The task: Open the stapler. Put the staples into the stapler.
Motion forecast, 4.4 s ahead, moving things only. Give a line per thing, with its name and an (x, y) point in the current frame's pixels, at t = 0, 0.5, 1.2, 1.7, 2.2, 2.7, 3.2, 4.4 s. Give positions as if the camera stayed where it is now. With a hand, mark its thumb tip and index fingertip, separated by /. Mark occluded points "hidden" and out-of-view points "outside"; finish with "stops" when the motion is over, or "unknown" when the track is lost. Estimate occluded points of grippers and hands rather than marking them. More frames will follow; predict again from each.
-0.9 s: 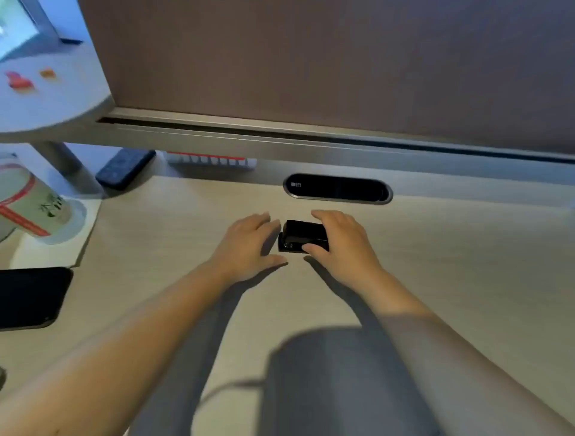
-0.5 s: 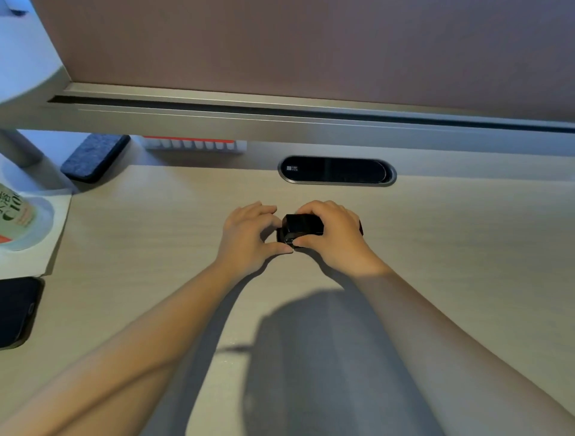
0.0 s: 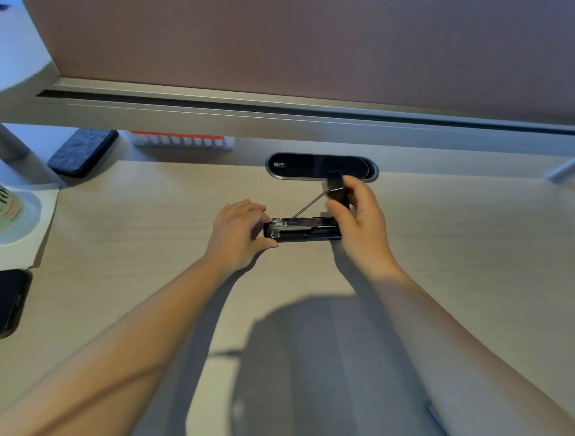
black stapler: (309, 228) (346, 277) (373, 349) (381, 376) outside outside outside outside
silver strip of staples: hidden (454, 424) (454, 424) outside outside outside outside hidden
left hand: (275, 244)/(266, 224) (292, 296)/(282, 273) (324, 357)/(307, 332) (327, 383)/(308, 353) outside/(318, 418) outside/(319, 429) outside/(320, 427) outside/(282, 410)
right hand: (325, 198)/(325, 177) (423, 241)/(413, 232) (425, 421)/(439, 375) outside/(443, 431) outside outside outside outside/(427, 409)

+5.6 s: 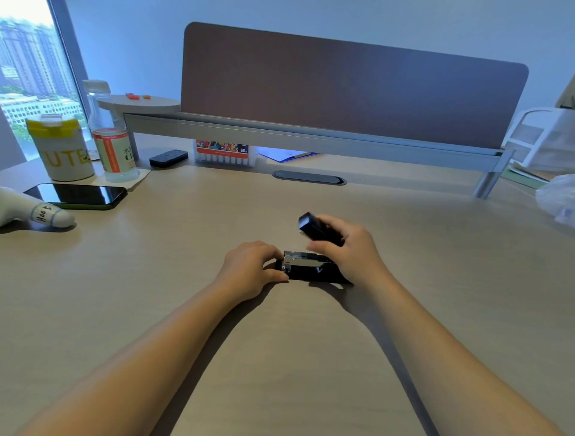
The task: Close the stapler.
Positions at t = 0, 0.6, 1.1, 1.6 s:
left hand: (288, 270)/(284, 256) (308, 245)/(301, 247) (302, 251)/(295, 247) (290, 272)/(283, 256)
right hand: (305, 242)/(304, 217) (330, 276)/(337, 247) (332, 274)/(342, 248) (339, 274)/(345, 260)

